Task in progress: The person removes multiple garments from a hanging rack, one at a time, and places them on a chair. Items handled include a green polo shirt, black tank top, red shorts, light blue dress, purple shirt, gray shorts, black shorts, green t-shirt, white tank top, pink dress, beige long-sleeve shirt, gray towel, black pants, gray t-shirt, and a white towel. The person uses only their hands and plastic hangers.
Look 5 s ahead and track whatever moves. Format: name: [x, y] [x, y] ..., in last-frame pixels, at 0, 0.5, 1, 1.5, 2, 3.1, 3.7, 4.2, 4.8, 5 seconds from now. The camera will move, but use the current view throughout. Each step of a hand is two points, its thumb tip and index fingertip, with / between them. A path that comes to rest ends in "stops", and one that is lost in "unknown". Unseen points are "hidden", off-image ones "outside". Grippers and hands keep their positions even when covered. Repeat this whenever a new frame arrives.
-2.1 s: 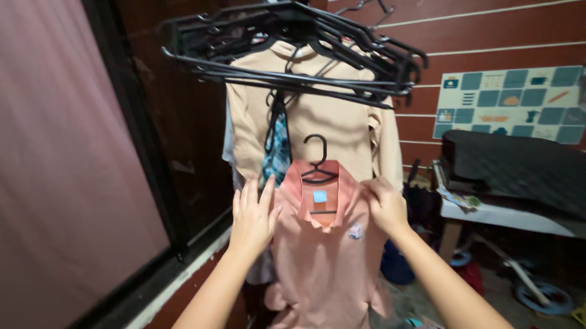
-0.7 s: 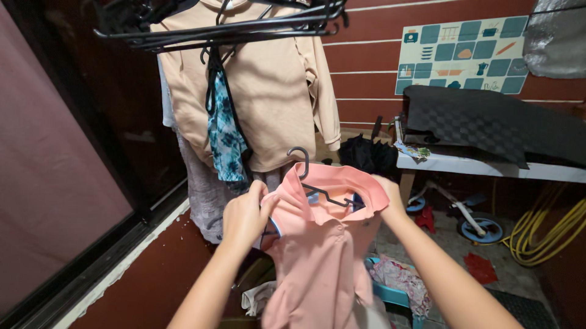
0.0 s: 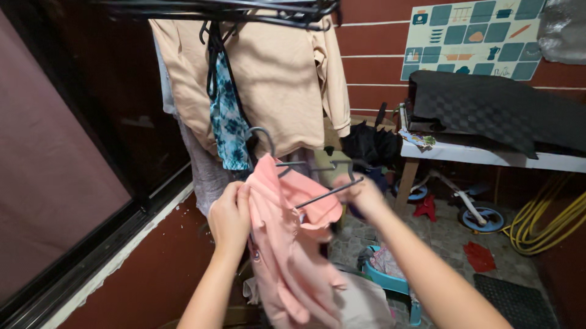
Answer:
pink collared dress: [291, 245] [281, 248] [336, 219] [307, 265] [317, 288] stops
black plastic hanger: [307, 181] [340, 187] [437, 198] [400, 245] [315, 214] outside hidden hidden hidden hidden
blue tie-dye garment: [229, 114] [229, 114] [229, 114] [229, 114] [229, 114] [229, 114] [227, 132] [235, 121] [261, 199] [287, 216]
black plastic hanger: hidden hidden hidden hidden hidden [203, 5] [256, 19] [265, 21] [326, 146] [331, 160]
left hand: [246, 185]/[246, 187] [270, 180]/[266, 184] [322, 159]/[327, 159] [253, 255]/[252, 248] [234, 206]/[230, 197] [203, 130]/[202, 96] [222, 48]/[215, 46] [232, 22]/[234, 19] [263, 123]/[266, 119] [288, 149]/[281, 147]
right hand: [347, 185]/[339, 181] [416, 198]/[414, 193] [483, 230]/[481, 229] [442, 249]/[441, 245] [371, 211]/[370, 208] outside [269, 71]/[271, 56] [293, 76]/[295, 56] [360, 144]/[359, 144] [364, 156]/[363, 154]

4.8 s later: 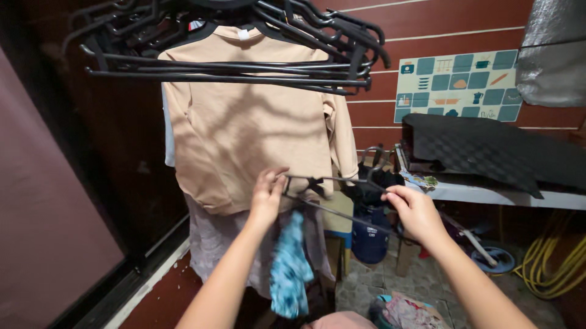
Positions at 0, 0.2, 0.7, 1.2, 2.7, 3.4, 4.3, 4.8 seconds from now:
blue tie-dye garment: [290, 265] [320, 283] [328, 309] [335, 322] hidden hidden hidden hidden
black plastic hanger: [353, 199] [360, 216] [365, 256] [454, 306] [242, 2] [317, 33] [317, 33] hidden
beige long-sleeve shirt: [252, 123] [252, 123] [252, 123] [252, 123] [252, 123] [252, 123] [268, 125] [324, 205]
left hand: [284, 177]/[286, 172] [311, 204]/[303, 201] [307, 233]/[308, 242] [340, 269]/[339, 270] [161, 169]/[162, 150] [237, 172]/[225, 148] [247, 188]/[242, 159] [270, 192]/[257, 165]
right hand: [387, 196]/[385, 195] [394, 209]/[391, 207] [411, 255]/[411, 248] [487, 310]/[487, 301] [355, 20]/outside [398, 81]/[399, 79] [335, 53]/[338, 54] [363, 142]/[361, 144]

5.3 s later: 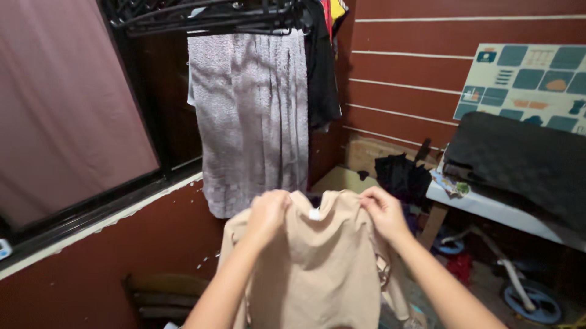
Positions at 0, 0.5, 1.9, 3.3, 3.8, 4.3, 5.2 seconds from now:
beige long-sleeve shirt: [316, 265] [306, 292] [318, 275] [305, 293] stops
black plastic hanger: [316, 198] [263, 223] [323, 228] [298, 143] outside hidden hidden
gray towel: [252, 119] [252, 119] [252, 119] [252, 119] [252, 119] [252, 119] [254, 136]
left hand: [287, 198]/[286, 200] [259, 238]/[255, 237] [302, 232]/[299, 232] [220, 177]/[188, 161] [170, 144]/[113, 106] [211, 161]/[184, 130] [275, 146]/[263, 122]
right hand: [363, 199]/[362, 199] [388, 241]/[386, 241] [360, 209]/[354, 206] [373, 137]/[363, 133] outside [309, 69]/[318, 49] outside/[286, 2]

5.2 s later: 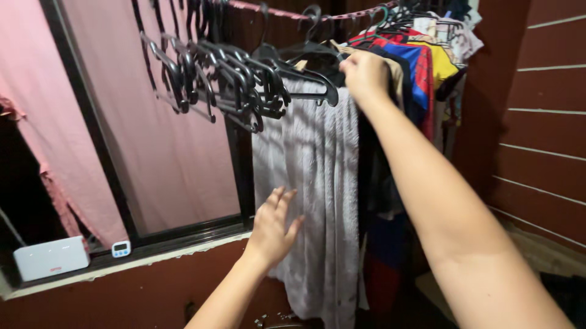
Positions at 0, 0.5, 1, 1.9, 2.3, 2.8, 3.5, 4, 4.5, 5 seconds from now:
gray towel: [316, 196] [326, 225] outside outside outside outside outside outside stops
black plastic hanger: [316, 59] [346, 113] [374, 227] [372, 301] outside outside outside [350, 293] [112, 78] [215, 60]
left hand: [300, 218]/[291, 189] [287, 228]/[271, 206] [329, 249]/[326, 247] outside [253, 319]/[267, 298] outside/[373, 322] [295, 308]/[277, 305] [288, 262]/[278, 244] [129, 160]/[79, 120] [223, 186]/[210, 148]
right hand: [342, 63]/[346, 66] [391, 130]/[387, 134] [442, 256]/[438, 255] outside outside outside outside [417, 307]/[409, 299] [207, 65]/[196, 64] [241, 15]/[243, 24]

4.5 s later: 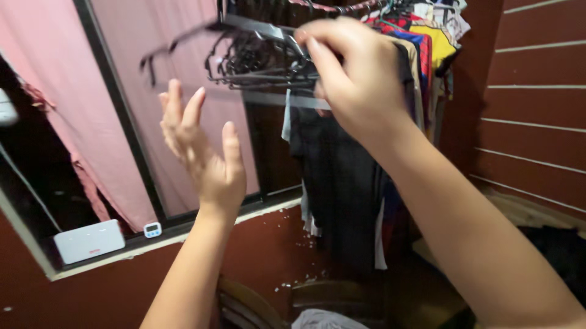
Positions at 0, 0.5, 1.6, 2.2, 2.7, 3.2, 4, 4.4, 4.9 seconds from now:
black plastic hanger: [243, 59] [279, 42] hidden hidden hidden hidden hidden hidden hidden
black t-shirt: [339, 174] [339, 174] [359, 141] [355, 153] [403, 250] [395, 322] outside outside outside
black plastic hanger: hidden hidden [354, 32] [357, 35] [366, 173] [373, 243] [375, 275] [477, 245] [479, 264]
left hand: [233, 126]/[203, 93] [291, 150]/[283, 118] [318, 197]/[319, 174] [283, 227]/[278, 205] [313, 215]/[306, 192] [329, 235]/[330, 233] [329, 259]/[326, 262] [368, 244]/[373, 248] [305, 263]/[305, 259]
right hand: [316, 47]/[303, 47] [307, 2]/[305, 10] [381, 40]/[392, 38] [391, 47]/[397, 43] [431, 164]/[429, 162] [427, 229]/[422, 226] [431, 258]/[425, 255] [575, 278]/[567, 279] [567, 294]/[557, 293]

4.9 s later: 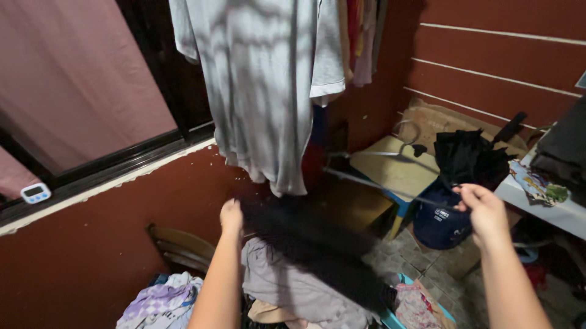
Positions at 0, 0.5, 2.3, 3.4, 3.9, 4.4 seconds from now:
black t-shirt: [311, 247] [290, 271] stops
black plastic hanger: [398, 174] [306, 184] hidden hidden hidden hidden
gray t-shirt: [261, 82] [261, 82] [281, 69] [326, 177] [288, 252] [265, 281]
black plastic hanger: hidden hidden outside [287, 99] [269, 167] [277, 180]
left hand: [238, 198]/[238, 194] [227, 176]/[218, 162] [259, 115]/[245, 86] [236, 142]/[219, 115] [218, 180]/[221, 182] [211, 194]/[215, 193]
right hand: [463, 188]/[456, 188] [383, 177]/[374, 174] outside [347, 80]/[344, 82] [325, 155]/[323, 154] [353, 166]/[340, 168]

